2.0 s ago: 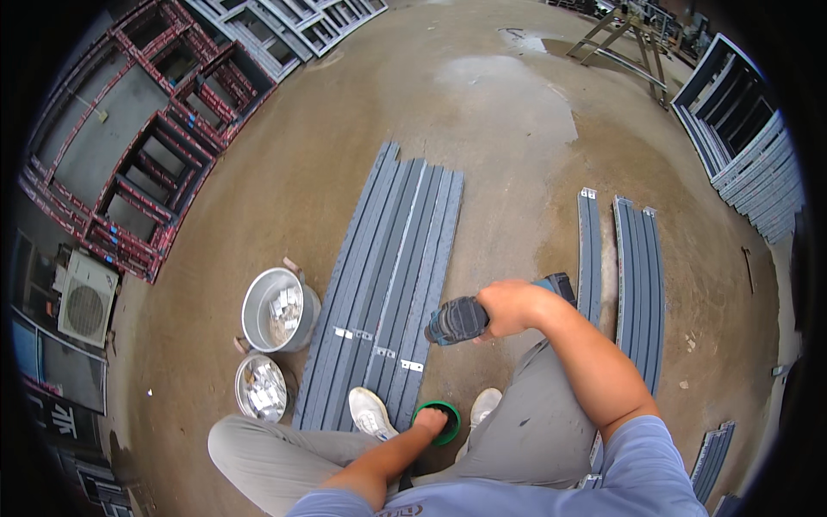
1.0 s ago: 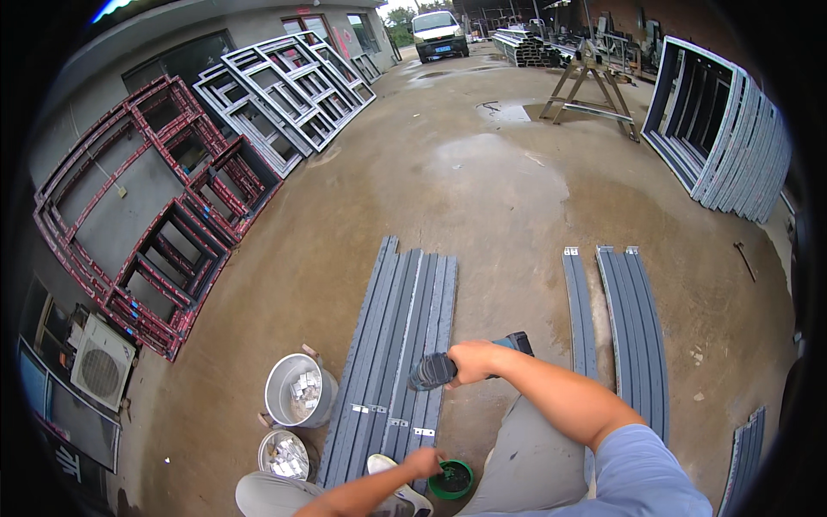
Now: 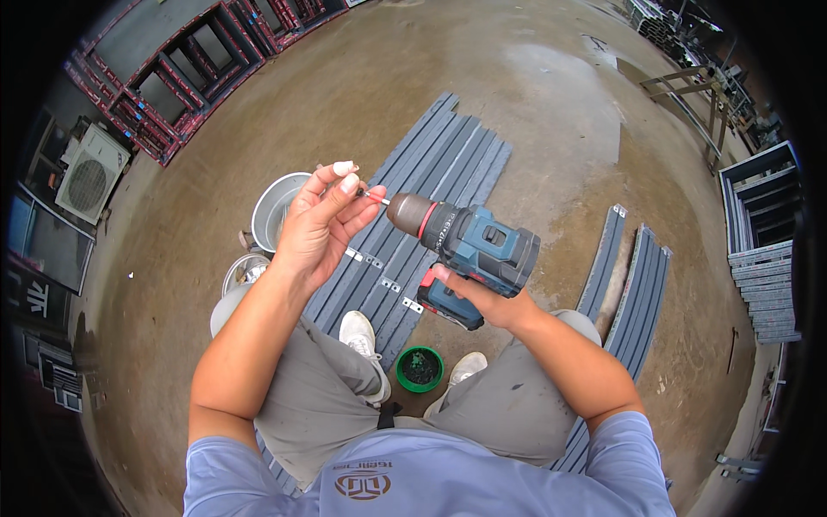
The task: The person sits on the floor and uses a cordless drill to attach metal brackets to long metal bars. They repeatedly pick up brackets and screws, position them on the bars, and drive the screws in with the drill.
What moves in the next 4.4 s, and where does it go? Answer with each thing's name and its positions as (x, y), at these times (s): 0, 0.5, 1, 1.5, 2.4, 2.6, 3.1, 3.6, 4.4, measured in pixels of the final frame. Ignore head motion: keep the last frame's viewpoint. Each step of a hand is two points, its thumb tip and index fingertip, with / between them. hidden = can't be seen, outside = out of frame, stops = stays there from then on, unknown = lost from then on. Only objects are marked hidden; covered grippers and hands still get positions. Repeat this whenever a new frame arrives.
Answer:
blue cordless drill: (473, 251) (467, 256) (497, 245) (476, 239) (434, 213) (433, 215) (425, 218) (405, 229) (373, 237)
small black screw: (362, 190) (370, 194) (430, 193) (413, 209) (377, 197) (373, 199) (368, 205) (361, 227) hidden
left hand: (349, 179)/(351, 169) (361, 182)/(369, 171) (285, 204)/(284, 196) (345, 287)/(344, 269) (363, 291)/(362, 268) stops
right hand: (440, 280)/(441, 266) (447, 281)/(447, 259) (471, 257)/(474, 245) (455, 255)/(459, 247) (419, 231)/(421, 223) (417, 233)/(419, 226) (412, 237)/(412, 228) (397, 245)/(402, 236) (377, 254)/(389, 253)

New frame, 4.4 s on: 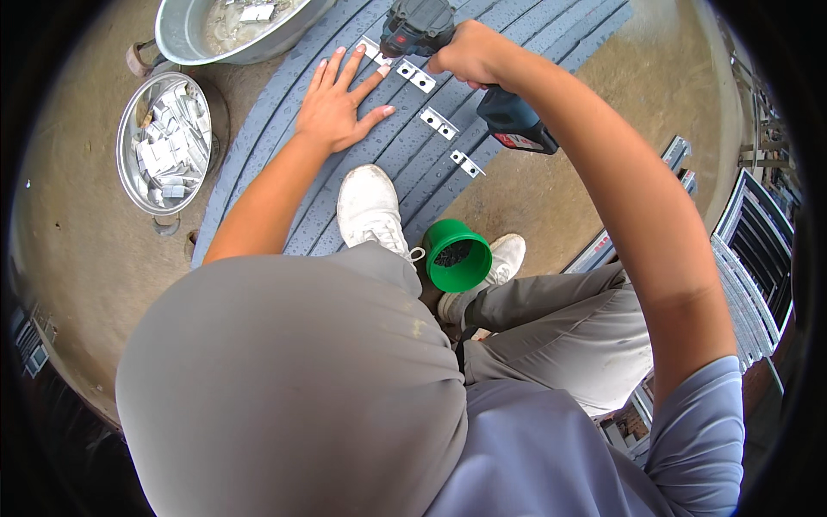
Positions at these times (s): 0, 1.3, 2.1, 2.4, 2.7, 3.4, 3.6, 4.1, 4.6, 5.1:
blue cordless drill: (430, 35) (428, 41) (429, 41) (428, 40) (428, 40) (420, 40) (421, 40) (415, 35) (417, 43) (557, 124)
right hand: (431, 67)/(455, 73) (451, 64)/(465, 63) (455, 59)/(466, 66) (452, 59)/(466, 67) (453, 59)/(466, 66) (452, 56)/(456, 56) (452, 53)/(456, 53) (453, 49)/(450, 44) (450, 56)/(449, 51) (583, 143)/(574, 121)

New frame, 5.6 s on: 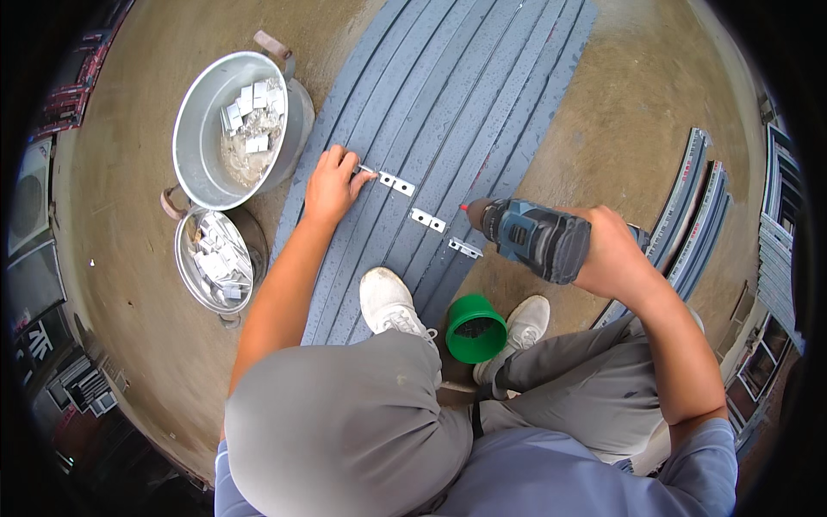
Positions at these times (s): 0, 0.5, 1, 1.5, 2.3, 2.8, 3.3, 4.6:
blue cordless drill: (532, 238) (530, 233) (528, 231) (526, 233) (529, 233) (527, 235) (539, 240) (561, 220)
left hand: (374, 176)/(355, 165) (372, 176)/(353, 164) (370, 174)/(354, 161) (338, 162)/(343, 178) (337, 160)/(339, 175) (337, 159)/(338, 174) (337, 156)/(341, 174) (321, 164)/(325, 182)
right hand: (557, 256)/(548, 229) (554, 252)/(540, 220) (555, 251)/(540, 224) (561, 251)/(539, 220) (558, 250)/(545, 229) (560, 252)/(545, 232) (565, 257)/(552, 236) (570, 250)/(569, 227)

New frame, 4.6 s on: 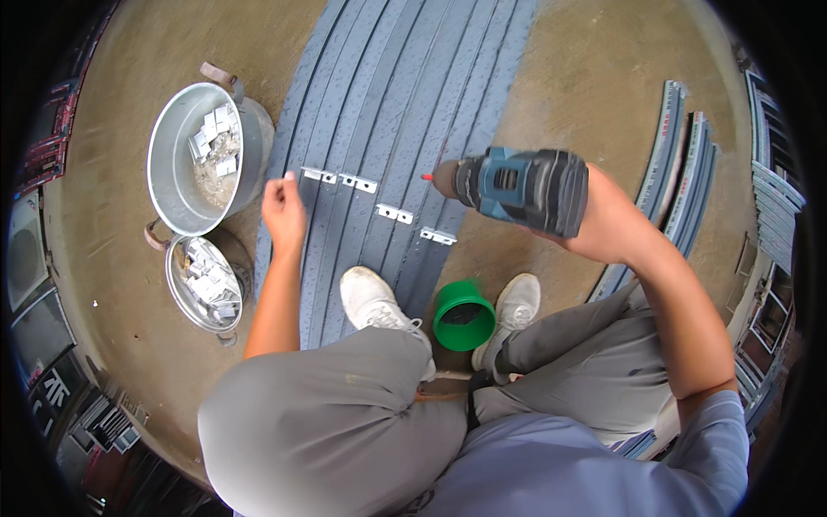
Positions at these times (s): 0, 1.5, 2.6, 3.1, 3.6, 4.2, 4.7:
blue cordless drill: (521, 190) hidden (708, 485) (648, 497) (635, 498) (633, 516) (636, 513)
left hand: (288, 175)/(295, 191) (333, 466)/(284, 458) (531, 470)/(540, 415) outside outside outside outside

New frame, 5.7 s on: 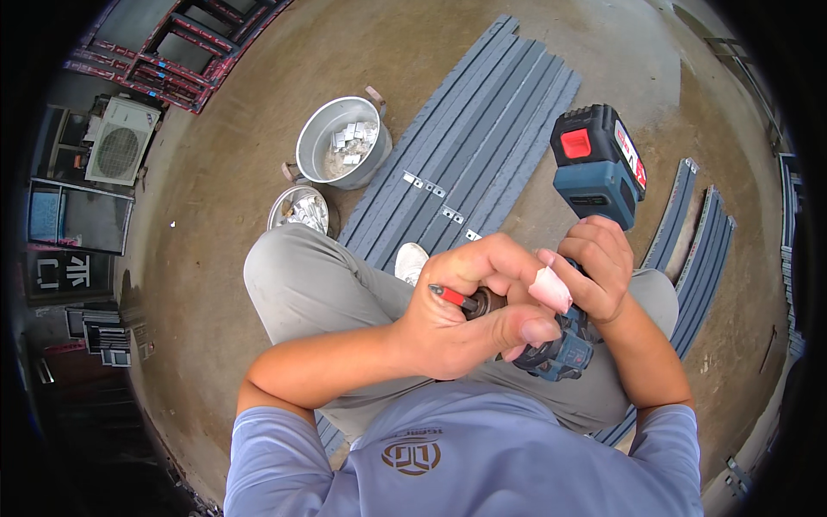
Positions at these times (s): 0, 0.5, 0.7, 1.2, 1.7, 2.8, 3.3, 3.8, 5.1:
blue cordless drill: (569, 295) (571, 295) (572, 295) (567, 298) (552, 302) (610, 177) (594, 175) (594, 171) (563, 201)
left hand: (540, 335)/(543, 294) (543, 348)/(545, 318) (542, 357)/(544, 323) (540, 346)/(541, 321) (537, 281)/(547, 226) (481, 299)/(481, 295) (479, 323)/(481, 322) (484, 323)/(488, 323) (427, 86)/(416, 65)
right hand: (541, 264)/(544, 250) (544, 266)/(545, 254) (543, 265)/(545, 255) (541, 268)/(541, 256) (521, 279)/(525, 259) (574, 175)/(576, 162) (560, 182)/(563, 169) (562, 178)/(565, 169) (528, 221)/(524, 197)

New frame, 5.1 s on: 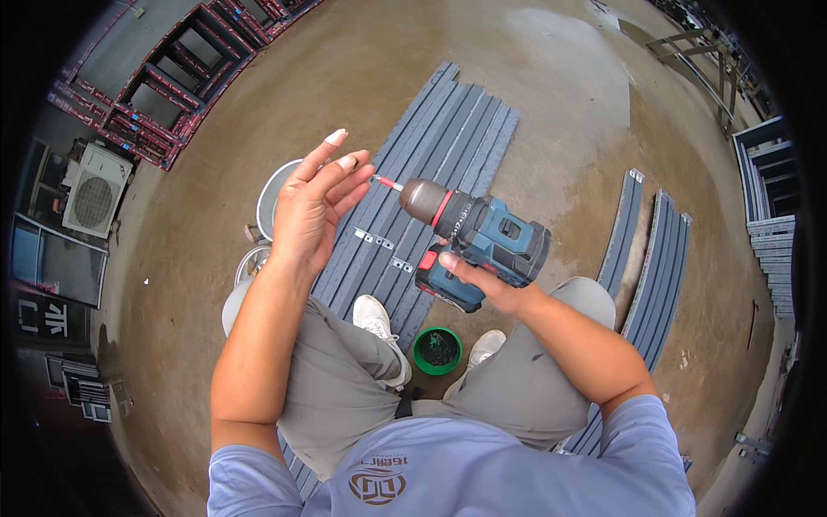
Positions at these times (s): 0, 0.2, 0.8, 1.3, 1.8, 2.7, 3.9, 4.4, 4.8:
blue cordless drill: (481, 240) (478, 237) (473, 243) (470, 247) (450, 199) (355, 217) stops
small black screw: (357, 164) (369, 170) (373, 173) (382, 174) (370, 173) hidden hidden hidden hidden
left hand: (347, 158)/(343, 136) (356, 160)/(355, 138) (363, 163)/(357, 141) (371, 169)/(368, 146) (299, 101)/(313, 97) (353, 191)/(354, 193) (345, 192)/(349, 192) stops
right hand: (448, 263)/(446, 242) (444, 263)/(442, 244) (436, 261)/(435, 245) (442, 269)/(445, 251) (425, 226)/(436, 212) (369, 226)/(377, 226) (375, 225)/(378, 230) (370, 222)/(372, 225) (373, 223)/(374, 225)

